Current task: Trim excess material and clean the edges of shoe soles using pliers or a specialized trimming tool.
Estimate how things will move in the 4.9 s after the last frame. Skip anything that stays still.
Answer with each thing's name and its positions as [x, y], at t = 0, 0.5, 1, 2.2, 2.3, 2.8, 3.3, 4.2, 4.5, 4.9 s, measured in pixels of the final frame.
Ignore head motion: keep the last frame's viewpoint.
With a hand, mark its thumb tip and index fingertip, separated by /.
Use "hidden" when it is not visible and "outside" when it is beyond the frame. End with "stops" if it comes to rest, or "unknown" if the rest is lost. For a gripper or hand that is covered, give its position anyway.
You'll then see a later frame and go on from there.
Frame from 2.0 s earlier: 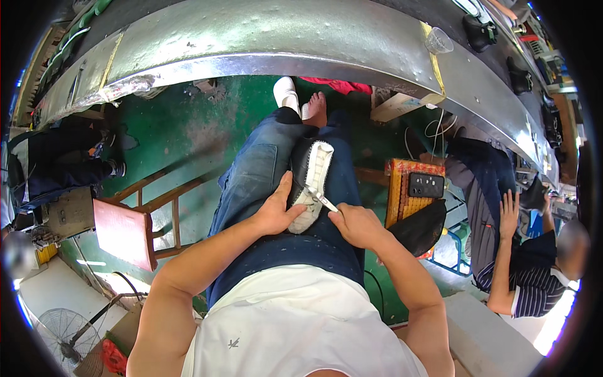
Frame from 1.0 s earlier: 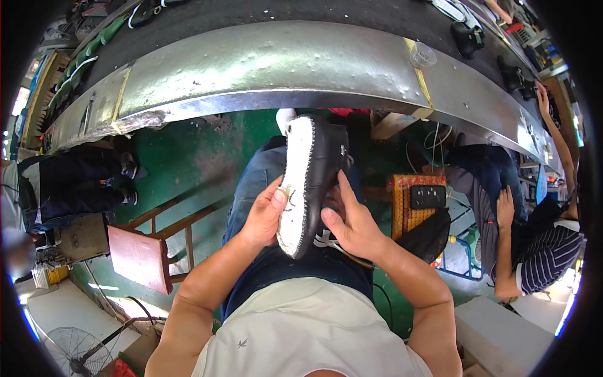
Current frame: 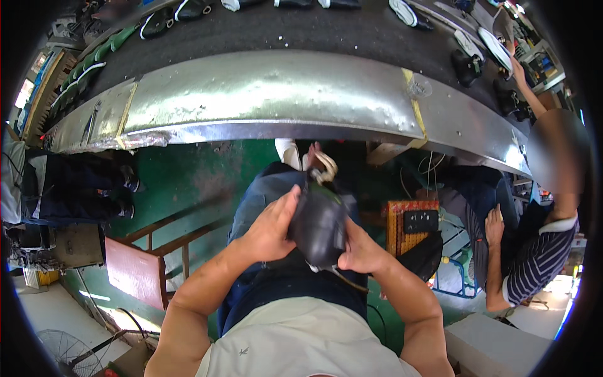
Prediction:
black ankle boot with white insole: [319, 217] [383, 36] stops
metal lasting pliers: [345, 278] [345, 278] [345, 278] [345, 278] [345, 278] [345, 278] [329, 261] [315, 230] [307, 223] [307, 229]
black ankle boot with white insole: [339, 4] [339, 4] [339, 4] [320, 18] [303, 25] [301, 207] [288, 214] [281, 231] stops
left hand: [298, 238]/[293, 184] [278, 126]/[269, 94] [270, 90]/[264, 78] [287, 2]/[300, 8] [257, 13]/[270, 20] [243, 212]/[244, 187] [273, 194]/[266, 162] [277, 213]/[275, 189] [273, 212]/[272, 189] [273, 215]/[273, 188]
right hand: [335, 263]/[319, 205] [384, 41]/[388, 33] [348, 60]/[358, 62] [338, 59]/[340, 58] [339, 47]/[334, 49] [354, 207]/[328, 198] [332, 272]/[337, 240] [312, 258]/[307, 253] [306, 241]/[308, 238] [307, 247]/[311, 237]

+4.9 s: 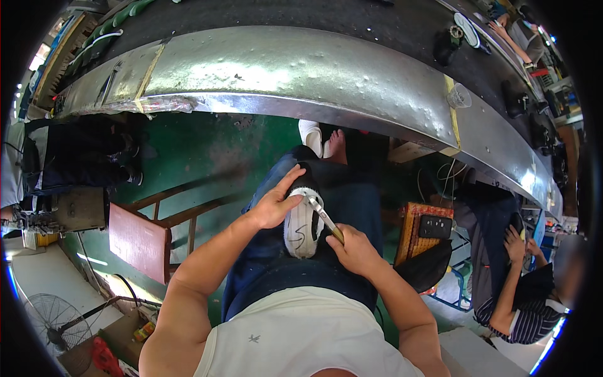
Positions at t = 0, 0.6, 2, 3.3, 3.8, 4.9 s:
metal lasting pliers: [325, 217] [326, 200] [341, 199] [344, 233] [343, 222] [353, 216]
black ankle boot with white insole: [304, 217] [305, 215] [315, 215] [340, 220] [335, 221] [335, 217]
left hand: [300, 199]/[304, 171] [306, 204]/[305, 167] [297, 224]/[303, 205] [331, 248]/[319, 204] [326, 244]/[314, 208] [328, 223]/[332, 198]
right hand: [330, 237]/[334, 227] [331, 223]/[332, 217] [328, 228]/[337, 214] [366, 254]/[365, 240] [359, 244]/[371, 241] [366, 233]/[371, 228]

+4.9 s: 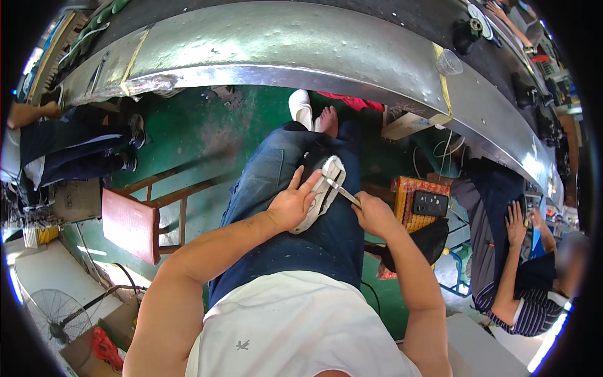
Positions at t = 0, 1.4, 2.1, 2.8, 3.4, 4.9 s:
metal lasting pliers: [343, 191] [371, 204] [354, 215] [351, 203] [349, 209] [358, 177]
black ankle boot with white insole: [318, 188] [318, 169] [331, 194] [329, 193] [328, 185] [336, 191]
left hand: [312, 195]/[316, 170] [297, 184]/[298, 143] [317, 177]/[320, 173] [316, 192]/[316, 175] [319, 207]/[316, 168] [336, 194]/[343, 166]
right hand: [354, 207]/[360, 202] [372, 216]/[361, 224] [360, 239]/[360, 224] [369, 208]/[374, 204] [367, 208]/[361, 195] [365, 188]/[360, 195]

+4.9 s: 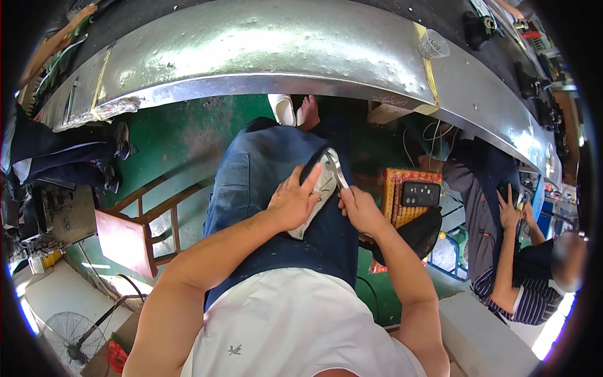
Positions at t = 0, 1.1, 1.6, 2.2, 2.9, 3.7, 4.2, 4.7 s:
metal lasting pliers: [338, 175] [315, 225] [335, 237] [347, 208] [343, 205] [346, 192] [351, 167] [347, 168]
black ankle boot with white insole: [316, 193] [308, 190] [313, 193] [310, 184] [289, 60] outside outside outside
left hand: [316, 196]/[321, 166] [315, 196]/[305, 161] [302, 222]/[291, 178] [313, 184]/[301, 162] [242, 54]/[300, 53] outside outside outside
right hand: [346, 188]/[343, 194] [330, 243]/[334, 228] [343, 244]/[347, 261] [352, 219]/[339, 226] [348, 215]/[340, 224] [354, 200]/[344, 212] [360, 173]/[349, 189] [359, 170]/[348, 188]

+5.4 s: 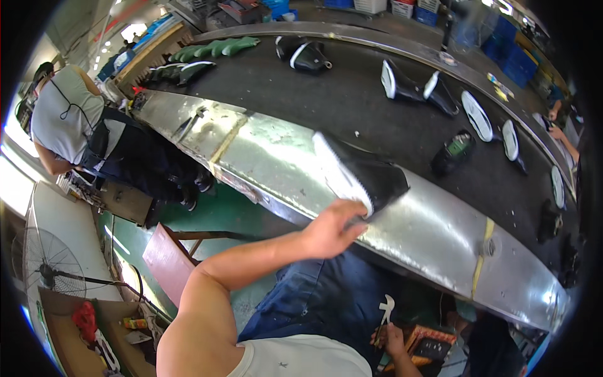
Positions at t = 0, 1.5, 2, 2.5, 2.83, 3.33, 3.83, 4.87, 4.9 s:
metal lasting pliers: [386, 316] [379, 358] [389, 346] [376, 317] [354, 317] [346, 333] [345, 319] [371, 323] [373, 324]
black ankle boot with white insole: [360, 176] [360, 178] [343, 275] [349, 332] [329, 330] [320, 323] [320, 325] [329, 321] [329, 322]
left hand: [358, 225]/[361, 216] [328, 172]/[328, 123] [317, 294]/[315, 241] [330, 351]/[340, 306] [327, 338]/[339, 302] [323, 305]/[332, 284] [323, 302]/[332, 284] [319, 327]/[321, 297] [318, 330]/[321, 300]
right hand: [391, 322]/[376, 331] [367, 372]/[373, 369] [374, 356]/[373, 354] [342, 343]/[360, 323] [328, 340]/[347, 320] [338, 352]/[340, 342] [339, 333]/[344, 330] [362, 335]/[356, 334] [367, 335]/[359, 335]

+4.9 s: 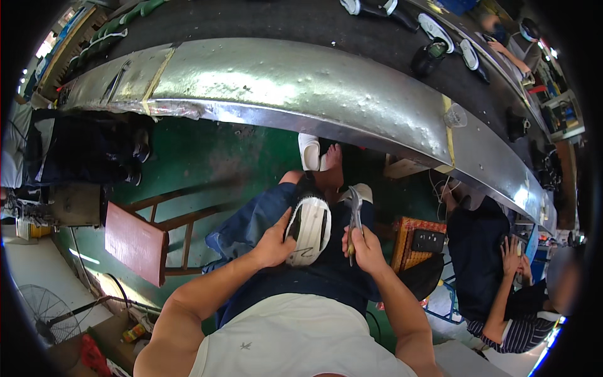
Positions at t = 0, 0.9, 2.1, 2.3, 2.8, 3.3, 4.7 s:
metal lasting pliers: [355, 217] [383, 250] [361, 239] [360, 238] [347, 235] [354, 222] [351, 230]
black ankle boot with white insole: [307, 226] [347, 219] [345, 232] [344, 232] [336, 227] [339, 222] [342, 223]
left hand: [299, 242]/[290, 209] [379, 198]/[379, 182] [327, 220]/[327, 212] [327, 221]/[330, 216] [319, 218]/[328, 214] [337, 224]/[327, 202] [337, 232]/[344, 204]
right hand: [354, 230]/[344, 234] [372, 267]/[374, 259] [375, 258]/[383, 256] [378, 256]/[384, 252] [351, 255]/[361, 251] [365, 227]/[369, 221] [345, 244]/[342, 249]

